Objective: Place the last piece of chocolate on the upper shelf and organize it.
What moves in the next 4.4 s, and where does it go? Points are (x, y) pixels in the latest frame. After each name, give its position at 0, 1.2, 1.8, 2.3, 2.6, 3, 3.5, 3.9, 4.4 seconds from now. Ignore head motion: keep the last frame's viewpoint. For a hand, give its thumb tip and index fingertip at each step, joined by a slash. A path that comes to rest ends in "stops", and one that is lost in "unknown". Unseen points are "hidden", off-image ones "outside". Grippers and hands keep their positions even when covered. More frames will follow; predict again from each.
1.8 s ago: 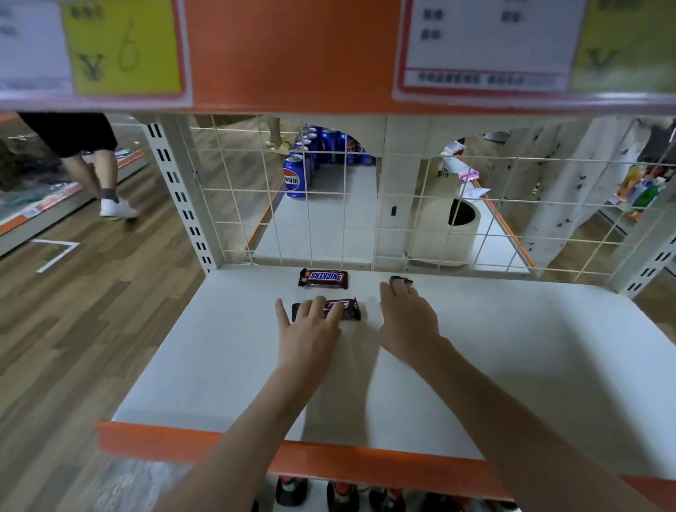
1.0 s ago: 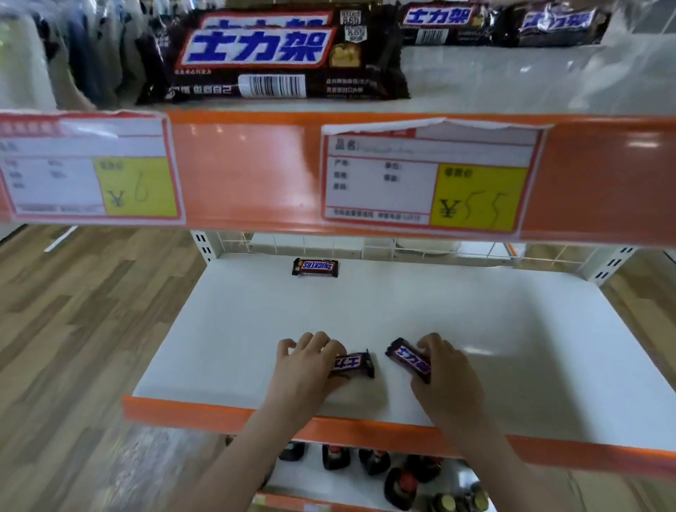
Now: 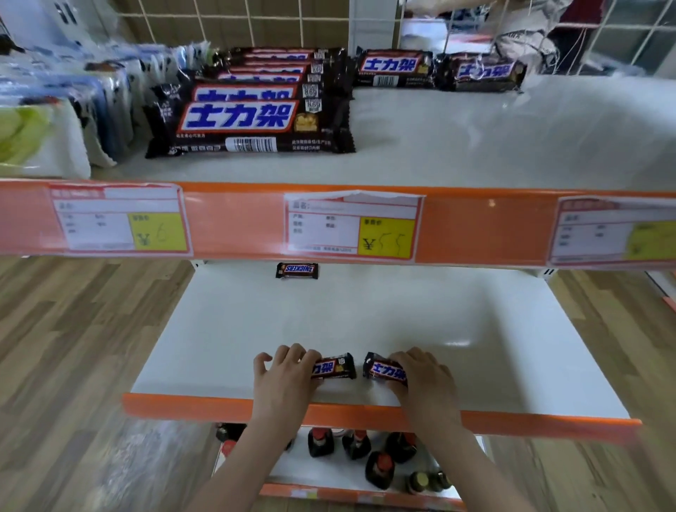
medium Snickers bar: (325, 368) (470, 458) (508, 248) (448, 55) (417, 54) (415, 62) (401, 89) (401, 85) (403, 71)
small Snickers bar: (388, 371) outside hidden (657, 84) (585, 78) (555, 57) (528, 70) (500, 66) (490, 78)

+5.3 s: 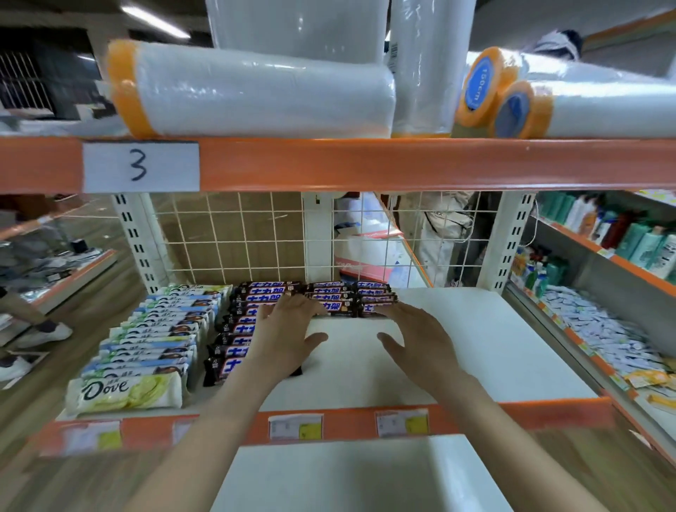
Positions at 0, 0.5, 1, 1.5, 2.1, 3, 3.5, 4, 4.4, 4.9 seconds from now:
small Snickers bar: hidden hidden hidden (268, 423) (268, 423) (268, 423) (263, 429) (264, 457) (273, 479) (299, 509)
left hand: (327, 326)/(326, 302) (322, 428)/(318, 390) outside outside outside/(249, 510) (272, 447)/(271, 432) (268, 435)/(268, 430) (271, 456)/(261, 437) (274, 478)/(272, 467) outside/(295, 494)
right hand: (379, 329)/(375, 301) (402, 428)/(384, 387) outside outside outside (275, 421)/(278, 393) (271, 419)/(276, 401) (274, 437)/(274, 439) (274, 479)/(279, 464) (303, 494)/(298, 494)

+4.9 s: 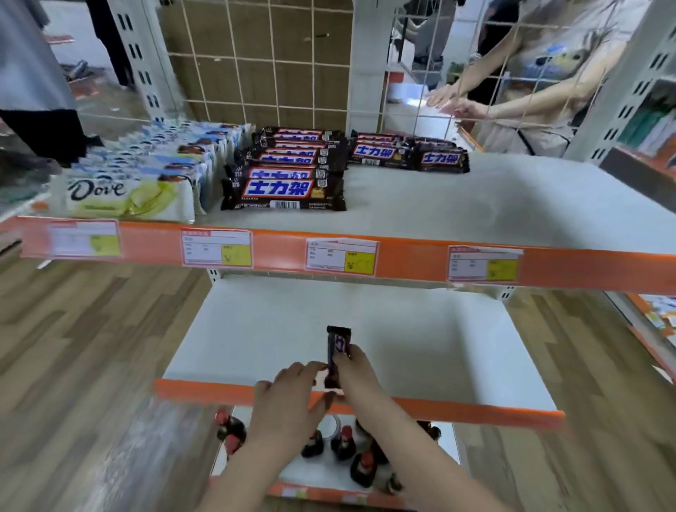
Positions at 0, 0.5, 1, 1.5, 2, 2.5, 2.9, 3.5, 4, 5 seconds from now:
small Snickers bar: (338, 356) (379, 442) outside outside (622, 174) (485, 123) (470, 109) (460, 134) (458, 138) hidden
left hand: (332, 381)/(327, 352) (323, 412)/(317, 359) outside/(405, 414) (477, 454)/(463, 359) (469, 237)/(446, 196) (425, 163)/(421, 139) (429, 160)/(426, 137) (428, 163)/(428, 144) (423, 168)/(419, 160) (451, 129)/(431, 125)
right hand: (334, 355)/(329, 355) (362, 433)/(361, 395) outside/(487, 468) (569, 474)/(559, 402) (506, 248)/(504, 215) (455, 177)/(452, 157) (444, 165)/(449, 135) (457, 165)/(455, 144) (454, 161)/(465, 142) (453, 141)/(447, 132)

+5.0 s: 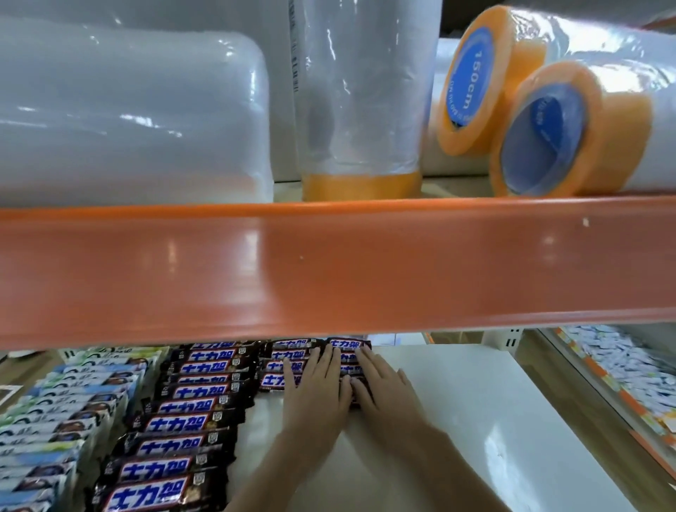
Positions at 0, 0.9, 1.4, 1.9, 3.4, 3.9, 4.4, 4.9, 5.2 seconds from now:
left hand: (345, 373)/(338, 340) (347, 378)/(341, 352) (345, 375)/(337, 346) (339, 385)/(332, 348) (359, 418)/(324, 357) (341, 396)/(307, 344) (300, 393)/(277, 359) (299, 392)/(276, 347) (297, 391)/(277, 344)
right hand: (353, 374)/(356, 345) (359, 383)/(356, 347) (358, 378)/(361, 351) (354, 384)/(366, 349) (351, 403)/(370, 372) (349, 388)/(375, 353) (304, 387)/(311, 354) (296, 389)/(311, 344) (295, 392)/(314, 342)

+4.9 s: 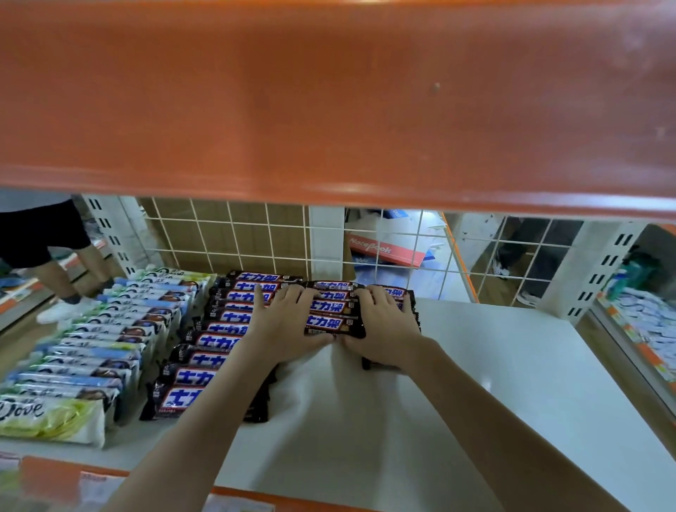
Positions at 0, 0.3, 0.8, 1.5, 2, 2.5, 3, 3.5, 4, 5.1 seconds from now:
left hand: (339, 330)/(319, 286) (337, 330)/(319, 283) (333, 334)/(326, 283) (295, 318)/(280, 266) (219, 361)/(237, 308) (226, 325)/(215, 294) (226, 327)/(211, 300) (240, 315)/(242, 287) (248, 312)/(256, 283) (234, 329)/(233, 292)
right hand: (336, 328)/(354, 288) (335, 331)/(357, 286) (329, 331)/(343, 281) (316, 347)/(322, 290) (216, 412)/(269, 326) (207, 385)/(282, 310) (198, 373)/(272, 307) (213, 347)/(277, 294) (227, 317)/(278, 288) (211, 344)/(269, 298)

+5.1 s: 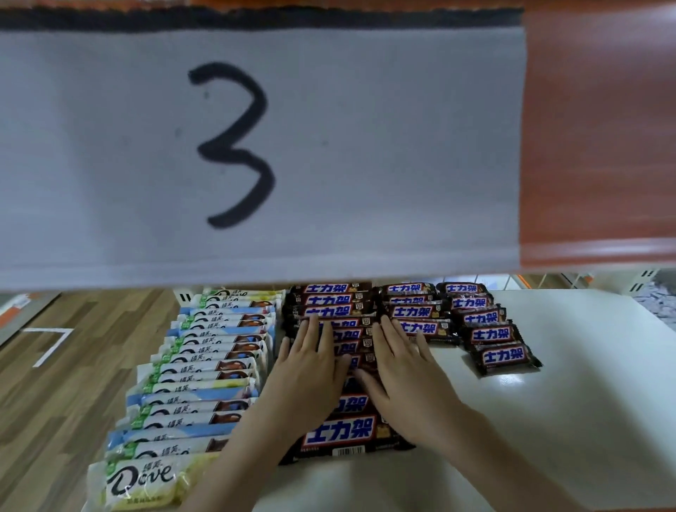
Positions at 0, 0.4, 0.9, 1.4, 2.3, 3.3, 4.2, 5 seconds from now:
left hand: (345, 348)/(326, 309) (341, 351)/(327, 311) (347, 412)/(333, 377) (342, 403)/(323, 382) (348, 396)/(332, 358) (172, 426)/(171, 376) (153, 366)/(156, 343) (171, 336)/(179, 320)
right hand: (361, 369)/(372, 310) (353, 383)/(375, 326) (360, 453)/(406, 364) (375, 454)/(411, 359) (352, 373)/(377, 323) (218, 467)/(272, 444) (201, 440)/(261, 350) (200, 412)/(258, 332)

